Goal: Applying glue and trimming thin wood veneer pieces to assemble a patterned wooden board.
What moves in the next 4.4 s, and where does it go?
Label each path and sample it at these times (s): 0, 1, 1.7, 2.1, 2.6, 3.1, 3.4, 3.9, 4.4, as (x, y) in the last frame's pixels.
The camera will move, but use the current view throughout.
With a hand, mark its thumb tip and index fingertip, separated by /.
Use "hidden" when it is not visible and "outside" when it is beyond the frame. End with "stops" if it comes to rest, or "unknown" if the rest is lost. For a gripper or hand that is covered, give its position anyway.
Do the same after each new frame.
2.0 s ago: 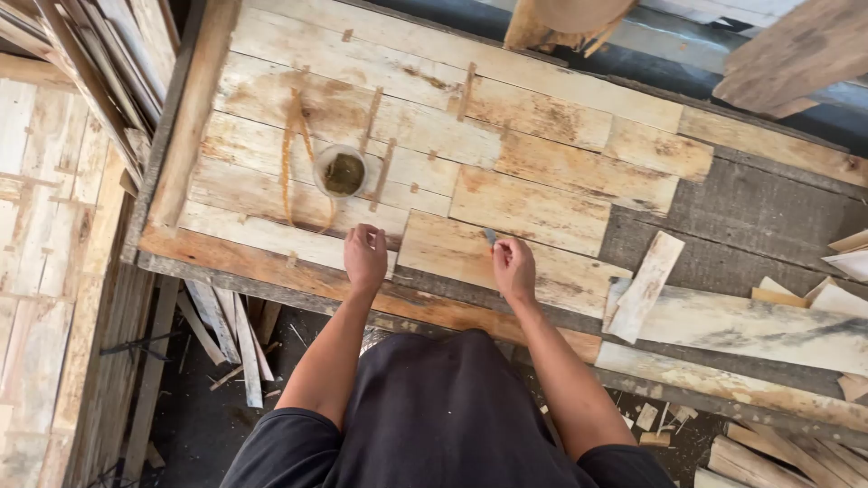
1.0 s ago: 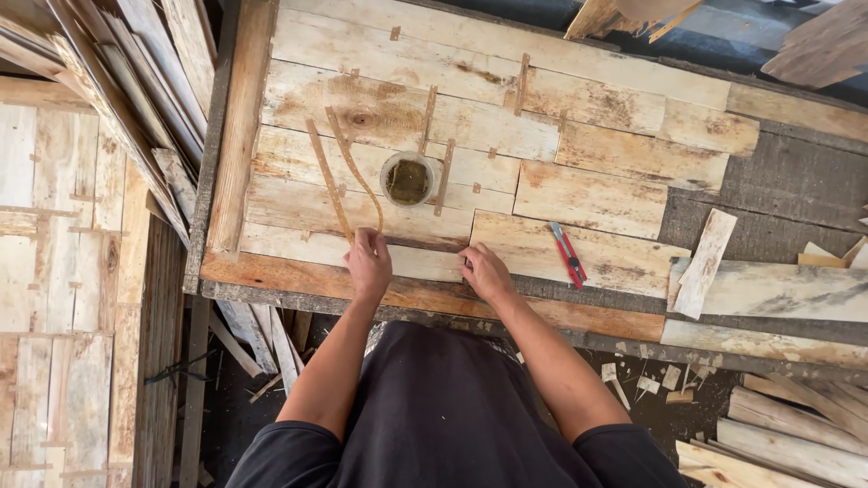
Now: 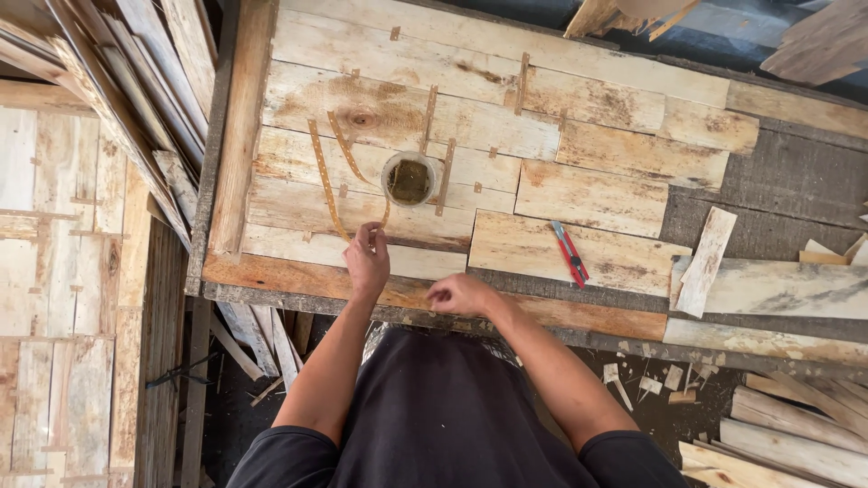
long curled strip of brown paper tape: (338, 224) (346, 202) (336, 230) (318, 240) (309, 233) stops
short piece of brown paper tape: hidden hidden hidden hidden (429, 237) (434, 217) (411, 183) (414, 171) (405, 156)
left hand: (381, 231)/(379, 227) (401, 245)/(377, 203) (422, 247)/(422, 246) (378, 248)/(380, 200) (419, 234)/(429, 239) (419, 236)/(426, 245) (399, 200)/(399, 197) (397, 186)/(387, 181) (393, 179)/(390, 179)
right hand: (433, 309)/(429, 302) (430, 253)/(426, 254) (431, 246)/(432, 249) (438, 237)/(430, 240) (442, 210)/(440, 216) (443, 196)/(431, 191) (444, 190)/(443, 181) (400, 179)/(429, 167) (416, 179)/(421, 171)

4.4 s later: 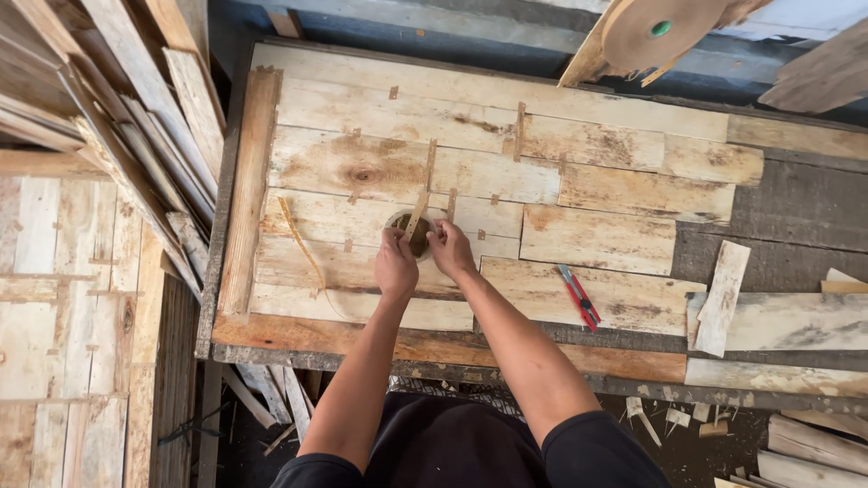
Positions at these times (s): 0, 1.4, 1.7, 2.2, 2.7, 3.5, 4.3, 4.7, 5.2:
clear plastic cup with sponge: (410, 233) (666, 217) (675, 215) (668, 217) (662, 219) (671, 223) stops
short piece of brown paper tape: (416, 214) (677, 210) (674, 215) (670, 216) (658, 239) (582, 243) (561, 249) (565, 258) (565, 249)
left hand: (405, 238)/(403, 236) (663, 228)/(656, 230) (668, 226)/(656, 217) (666, 227)/(654, 221) (646, 252)/(639, 251) (575, 263)/(570, 266) (551, 249)/(554, 225) (546, 247)/(552, 222) (549, 248)/(556, 212)
right hand: (427, 233)/(432, 224) (681, 226)/(674, 229) (680, 214)/(692, 214) (663, 220)/(687, 215) (666, 212)/(684, 210) (593, 223)/(593, 225) (570, 228)/(573, 225) (585, 218)/(588, 212) (579, 210)/(582, 208)

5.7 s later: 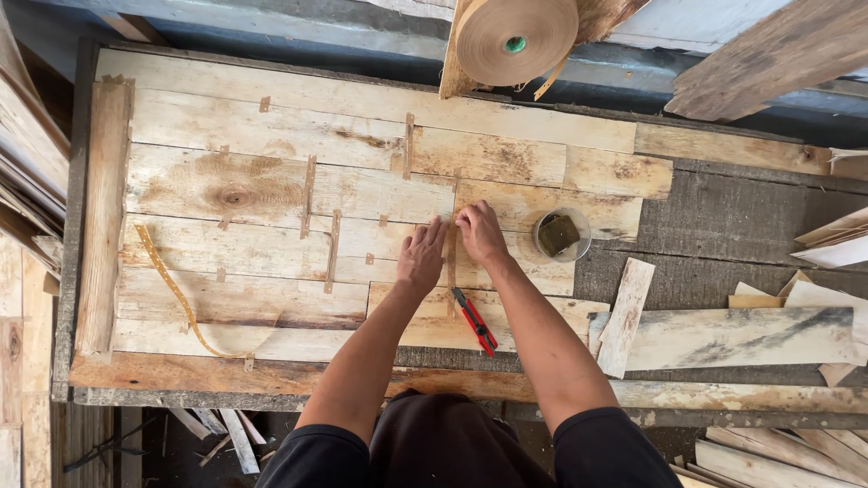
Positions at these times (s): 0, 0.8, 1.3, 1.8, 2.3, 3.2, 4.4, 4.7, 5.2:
red utility knife: (475, 321) (475, 321) (475, 321) (475, 321) (475, 321) (475, 321) (485, 325) (488, 304) (488, 304)
left hand: (443, 262)/(443, 222) (441, 261)/(451, 232) (440, 260)/(449, 230) (439, 260)/(449, 230) (436, 256)/(450, 229) (440, 256)/(450, 226) (433, 285)/(431, 268) (428, 284)/(431, 271) (449, 269)/(440, 277)
right hand: (458, 221)/(462, 220) (454, 220)/(460, 218) (454, 220)/(459, 218) (457, 214)/(463, 202) (449, 210)/(467, 204) (450, 216)/(470, 203) (471, 306)/(480, 287) (441, 322)/(449, 284) (451, 321)/(456, 317)

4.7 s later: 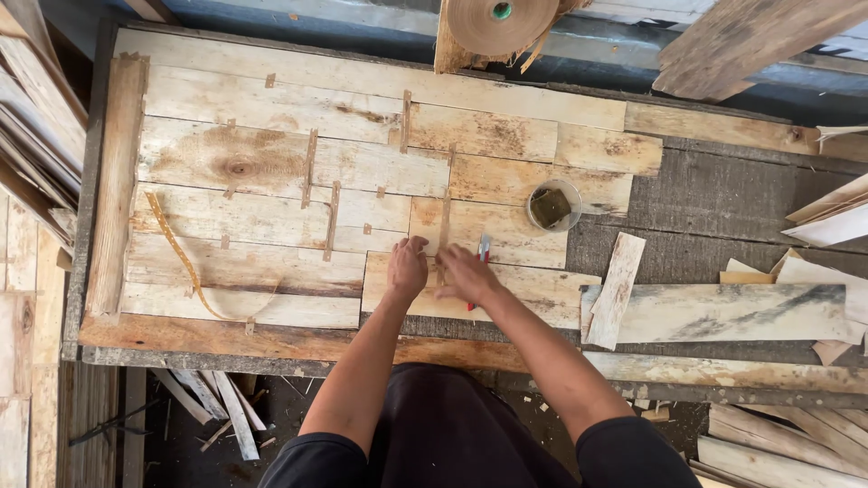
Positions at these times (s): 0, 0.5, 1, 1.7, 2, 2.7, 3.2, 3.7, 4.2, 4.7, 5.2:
red utility knife: (480, 268) (480, 268) (480, 268) (480, 268) (482, 275) (480, 289) stops
short piece of brown paper tape: (443, 237) (442, 221) (442, 221) (447, 218) (459, 245) (445, 242) (447, 243) (449, 245) (454, 259) (482, 263) (519, 242)
left hand: (420, 254)/(424, 242) (440, 239)/(432, 249) (440, 243)/(435, 250) (453, 242)/(452, 242) (487, 275)/(480, 278) (433, 264)/(430, 260) (433, 266)/(430, 263) (433, 269)/(431, 265) (443, 282)/(437, 284) (473, 280)/(466, 277) (502, 261)/(493, 267)
right hand: (432, 289)/(440, 253) (440, 285)/(445, 281) (449, 200)/(456, 198) (441, 205)/(458, 200) (439, 206)/(457, 198) (441, 202)/(463, 200) (441, 192)/(460, 199) (456, 195)/(458, 197) (474, 249)/(467, 250) (487, 263)/(487, 261) (522, 237)/(526, 239)

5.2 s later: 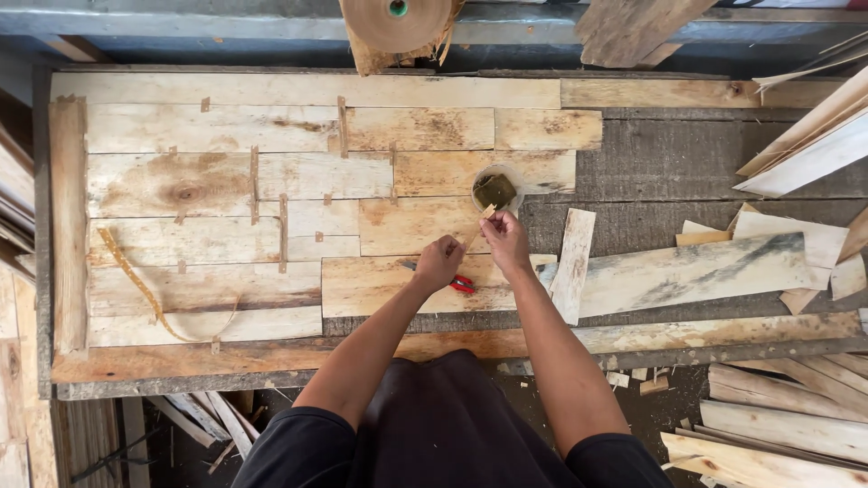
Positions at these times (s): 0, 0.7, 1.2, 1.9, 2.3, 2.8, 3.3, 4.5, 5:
clear plastic cup with sponge: (496, 190) (494, 189) (499, 187) (485, 213) (488, 214) (483, 221) stops
short piece of brown paper tape: (479, 225) (489, 189) (486, 192) (490, 206) (486, 216) (480, 235) (474, 244) (360, 238) (361, 231)
left hand: (464, 246)/(457, 253) (477, 210)/(471, 216) (476, 213)/(472, 219) (475, 227)/(466, 235) (475, 237)/(467, 242) (461, 263)/(455, 268) (459, 266)/(450, 271) (362, 265)/(365, 276) (360, 254)/(363, 264)
right hand: (481, 220)/(485, 221) (519, 187)/(531, 176) (509, 186)/(532, 176) (502, 212)/(514, 203) (480, 220)/(510, 205) (508, 199)/(513, 207) (489, 220)/(491, 220) (362, 209)/(366, 207) (356, 198)/(363, 197)

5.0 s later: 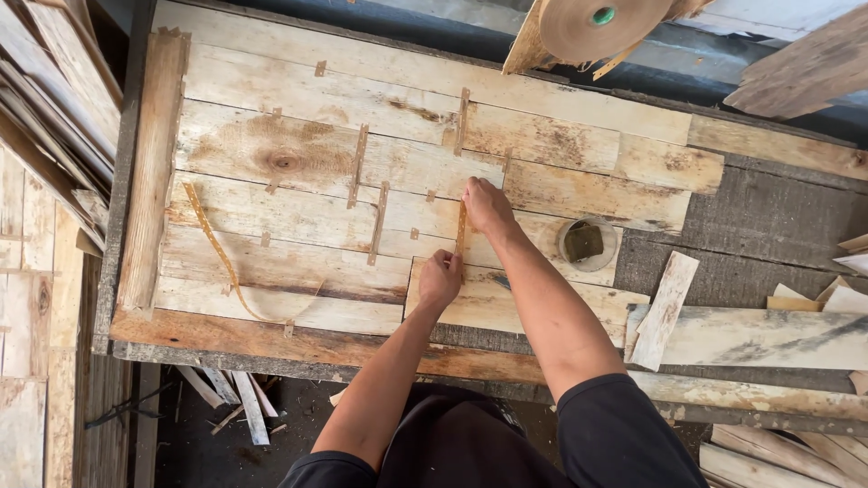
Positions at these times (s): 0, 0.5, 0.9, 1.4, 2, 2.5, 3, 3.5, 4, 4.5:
short piece of brown paper tape: (461, 229) (460, 229) (460, 227) (461, 226) (461, 228) (466, 230) (469, 242) (441, 237) (441, 237) (449, 245)
left hand: (458, 254)/(454, 262) (456, 252)/(453, 262) (456, 251)/(453, 260) (458, 252)/(453, 260) (457, 251)/(451, 260) (479, 250)/(471, 257) (478, 266)/(470, 270) (447, 257)/(440, 266) (443, 257)/(438, 262) (447, 269)/(446, 273)
right hand: (464, 194)/(470, 194) (465, 194)/(471, 193) (465, 192)/(472, 191) (466, 192)/(480, 185) (462, 205)/(477, 189) (459, 211)/(478, 187) (457, 216)/(475, 185) (455, 204)/(478, 188) (463, 190)/(480, 187) (470, 218)/(475, 217)

